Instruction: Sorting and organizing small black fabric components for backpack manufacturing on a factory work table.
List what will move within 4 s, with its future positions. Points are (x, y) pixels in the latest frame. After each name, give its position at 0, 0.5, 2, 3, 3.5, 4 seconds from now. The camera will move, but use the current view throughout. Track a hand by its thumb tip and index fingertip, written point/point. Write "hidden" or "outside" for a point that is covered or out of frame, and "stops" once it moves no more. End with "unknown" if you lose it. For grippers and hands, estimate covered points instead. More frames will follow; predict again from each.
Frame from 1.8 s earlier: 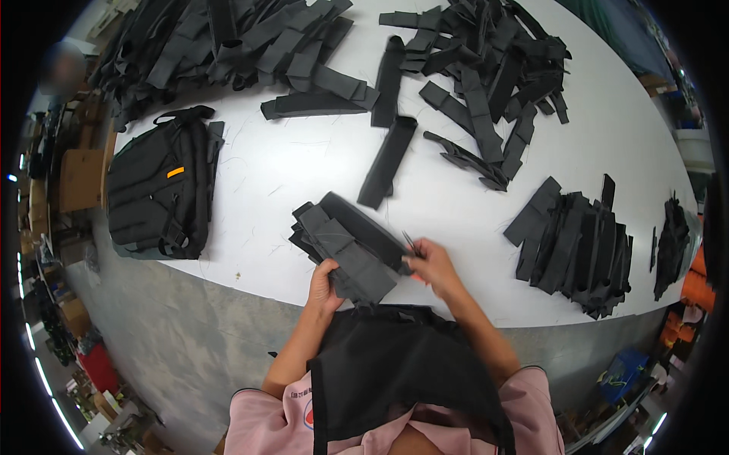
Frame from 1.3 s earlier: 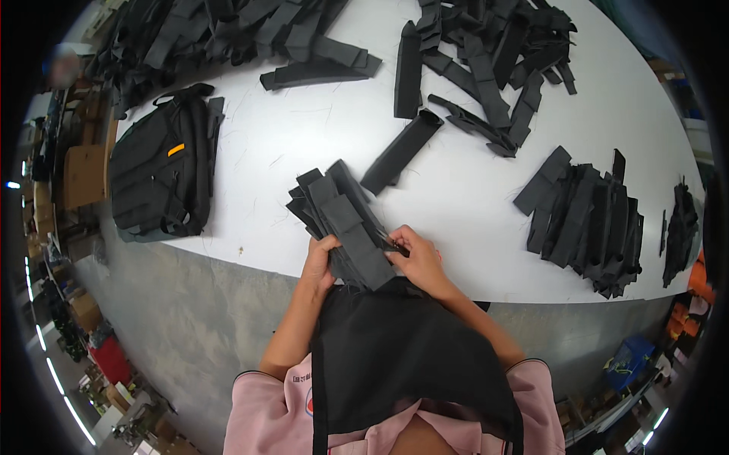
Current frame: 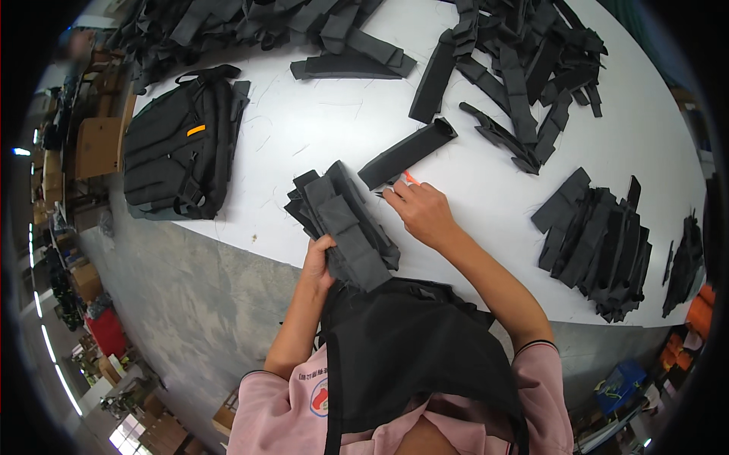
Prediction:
thread snips with orange loop: (387, 195) (439, 133) (391, 186) (420, 213) (411, 224) (401, 197)
bundle of black fabric straps: (343, 225) (321, 229) (316, 231) (364, 196) (360, 201) (353, 204)
black fabric strap: (407, 154) (399, 153) (389, 161) hidden hidden hidden
left hand: (334, 238)/(342, 219) (308, 245)/(319, 225) (310, 249)/(313, 227) (359, 205)/(365, 191) (354, 208)/(363, 194) (340, 209)/(351, 198)
right hand: (401, 201)/(390, 193) (437, 146)/(441, 120) (403, 193)/(397, 180) (410, 215)/(412, 202) (405, 230)/(404, 215) (419, 203)/(405, 195)

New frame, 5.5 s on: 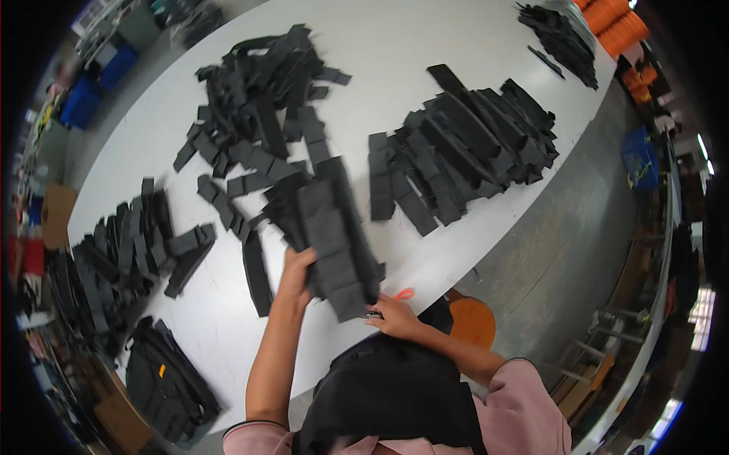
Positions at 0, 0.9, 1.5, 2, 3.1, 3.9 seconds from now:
thread snips with orange loop: (372, 314) (383, 303) (360, 296) (337, 285) (328, 268) (345, 284)
bundle of black fabric straps: (328, 233) (398, 193) stops
black fabric strap: (255, 271) (255, 271) (255, 271) (255, 271) (255, 271) (276, 289)
black fabric strap: (187, 268) (187, 268) (188, 259) (177, 235) (168, 227) (167, 218)
black fabric strap: (223, 206) (223, 206) (223, 206) (223, 206) (223, 206) (230, 226)
left hand: (320, 249)/(322, 229) (333, 219)/(326, 223) (199, 249)/(198, 223) (190, 206)/(163, 200) (194, 219)/(190, 213) (288, 257)/(271, 253)
right hand: (369, 323)/(368, 311) (378, 313)/(378, 303) (354, 302)/(355, 299) (332, 294)/(333, 286) (321, 279)/(322, 278) (334, 293)/(329, 293)

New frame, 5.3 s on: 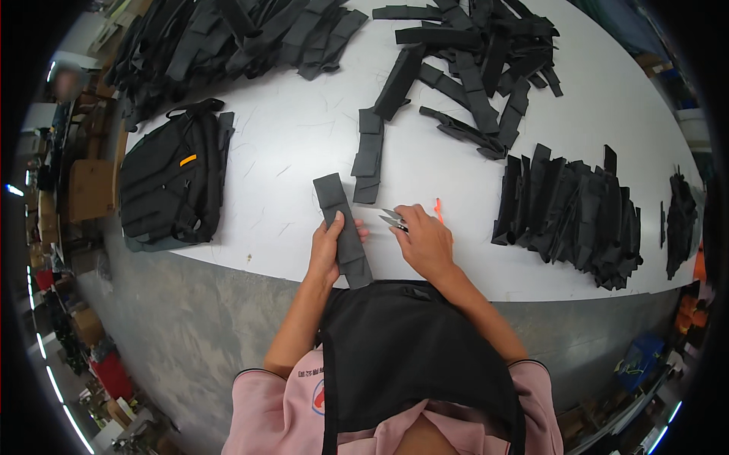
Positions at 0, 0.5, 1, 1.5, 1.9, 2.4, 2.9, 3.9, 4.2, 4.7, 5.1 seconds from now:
thread snips with orange loop: (395, 221) (357, 209) (372, 216) (383, 205) (360, 183) (327, 190) (372, 158) (338, 223) (368, 224) (386, 209) (385, 217)
black fabric strap: (343, 231) (341, 238) (318, 243) (307, 206) (294, 195) (300, 210) (325, 146) hidden hidden hidden hidden
black fabric strap: (368, 156) (368, 156) (368, 156) (368, 156) (368, 156) (368, 156) (355, 126) hidden hidden hidden hidden
black fabric strap: (400, 81) (400, 81) (400, 81) (400, 81) (400, 81) (400, 81) (400, 81) (400, 81) (400, 81) (363, 196) (357, 219)
bundle of black fabric straps: hidden hidden hidden hidden hidden hidden hidden (322, 245) (306, 238) (336, 195) (330, 225)
left hand: (341, 211)/(352, 217) (337, 218)/(346, 223) (314, 227)/(324, 223) (315, 193)/(320, 189) (297, 178)/(305, 175) (304, 194)/(314, 193) (333, 130)/(339, 136) (331, 238)/(338, 232) (322, 242)/(326, 236) (348, 180)/(356, 183) (335, 218)/(350, 208)
right hand: (396, 227)/(402, 212) (367, 219)/(360, 212) (382, 223)/(382, 214) (382, 213)/(382, 203) (365, 192)/(364, 176) (341, 193)/(333, 189) (360, 156)/(377, 139) (356, 232)/(348, 223) (371, 234)/(368, 220) (370, 214)/(377, 193) (370, 227)/(373, 221)

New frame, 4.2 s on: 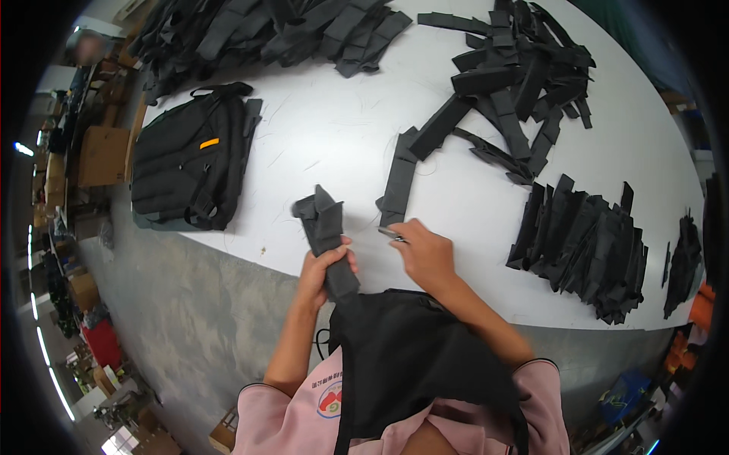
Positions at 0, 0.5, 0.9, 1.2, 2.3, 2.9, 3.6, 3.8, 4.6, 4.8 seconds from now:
thread snips with orange loop: (393, 235) (412, 221) (410, 230) (401, 237) (383, 206) (377, 218) (428, 186) (426, 175) (397, 229) (376, 226)
black fabric strap: (399, 177) (393, 204) (385, 228) (381, 237) hidden hidden hidden hidden hidden hidden
black fabric strap: (441, 126) (441, 126) (441, 126) (441, 126) (441, 126) (441, 126) (441, 126) (447, 145) hidden hidden
bundle of black fabric straps: (328, 241) (363, 201) (354, 231) (365, 234) (342, 236) (351, 201) (361, 164) (393, 158) (332, 243) (333, 247)
left hand: (344, 248)/(348, 241) (378, 187)/(384, 191) (361, 225)/(375, 215) (363, 226)/(377, 223) (348, 237)/(357, 227) unknown
right hand: (395, 246)/(394, 232) (395, 224)/(404, 204) (394, 239)/(398, 232) (383, 250)/(392, 241) (388, 214)/(391, 206) (383, 225)/(384, 219) (412, 190)/(429, 175) (408, 175)/(417, 166) (402, 240)/(406, 224) (383, 234)/(383, 225)

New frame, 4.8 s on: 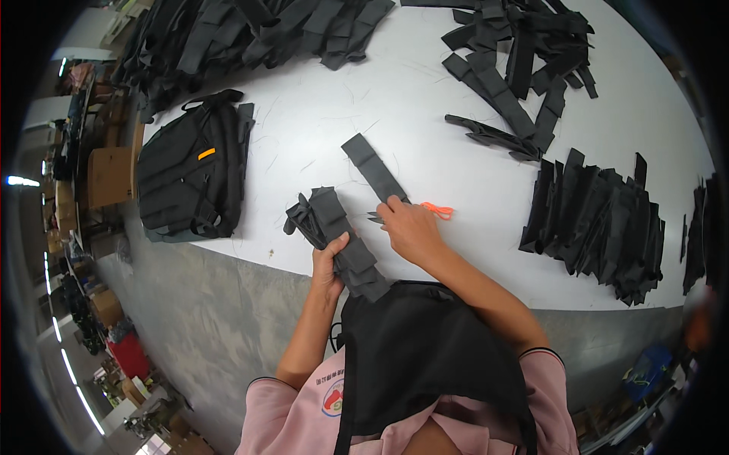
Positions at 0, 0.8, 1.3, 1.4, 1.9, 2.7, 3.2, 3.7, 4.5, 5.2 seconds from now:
thread snips with orange loop: (378, 217) (396, 199) (414, 224) (457, 198) (486, 195) (502, 223) (477, 147) (458, 164) (391, 251) (380, 182)
black fabric strap: (375, 171) (378, 192) (394, 213) hidden hidden hidden hidden hidden hidden hidden
bundle of black fabric straps: (337, 242) (341, 210) (378, 213) (373, 205) (362, 208) (344, 240) (340, 228) (328, 222) (342, 232) (345, 229)
black fabric strap: hidden hidden hidden hidden (429, 203) (408, 190) (408, 190) (394, 154) (363, 214) hidden
black fabric strap: hidden hidden (496, 91) (496, 91) (476, 126) (416, 140) (416, 140) (393, 120) (409, 147) (409, 147)
left hand: (345, 235)/(345, 226) (352, 206)/(351, 193) (394, 213)/(396, 202) (380, 203)/(384, 192) (364, 208)/(383, 196) (343, 238)/(361, 220) (345, 228)/(356, 211) (329, 220)/(339, 199) (333, 233)/(344, 223) (341, 232)/(347, 223)
right hand: (386, 225)/(386, 216) (388, 205)/(398, 199) (403, 229)/(406, 229) (448, 196)/(451, 199) (474, 184)/(456, 196) (486, 222)/(478, 222) (475, 159)/(479, 147) (444, 167)/(456, 163) (388, 257)/(394, 246) (393, 186)/(387, 184)

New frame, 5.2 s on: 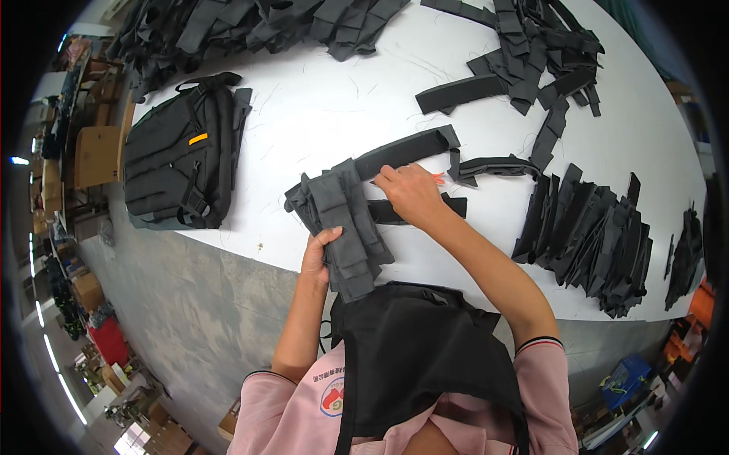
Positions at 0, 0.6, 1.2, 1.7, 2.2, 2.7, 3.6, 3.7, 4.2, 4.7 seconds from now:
thread snips with orange loop: (379, 182) (386, 231) (425, 230) (425, 221) (453, 211) (469, 231) (453, 221) (470, 219) (540, 144) (421, 197)
bundle of black fabric straps: (339, 227) (317, 239) (302, 244) (325, 247) (356, 233) (380, 216) (369, 219) (355, 222) (348, 214) (369, 211)
black fabric strap: (417, 210) (417, 210) (417, 210) (398, 219) (429, 218) (437, 229) hidden hidden hidden hidden
black fabric strap: (497, 168) (497, 168) (497, 168) (497, 168) (497, 168) (497, 168) (497, 168) (497, 168) (530, 122) (522, 117)
left hand: (335, 230)/(342, 221) (308, 242)/(320, 228) (295, 250)/(304, 232) (329, 257)/(327, 234) (362, 245)/(361, 219) (383, 226)/(381, 204) (370, 230)/(368, 206) (355, 235)/(354, 212) (344, 238)/(346, 202) (361, 233)/(365, 199)
right hand: (392, 187)/(387, 185) (393, 236)/(390, 226) (430, 241)/(429, 224) (419, 229)/(426, 220) (437, 219)/(441, 221) (467, 239)/(476, 228) (460, 232)/(458, 222) (470, 227)/(471, 213) (529, 137)/(539, 114) (415, 209)/(405, 196)

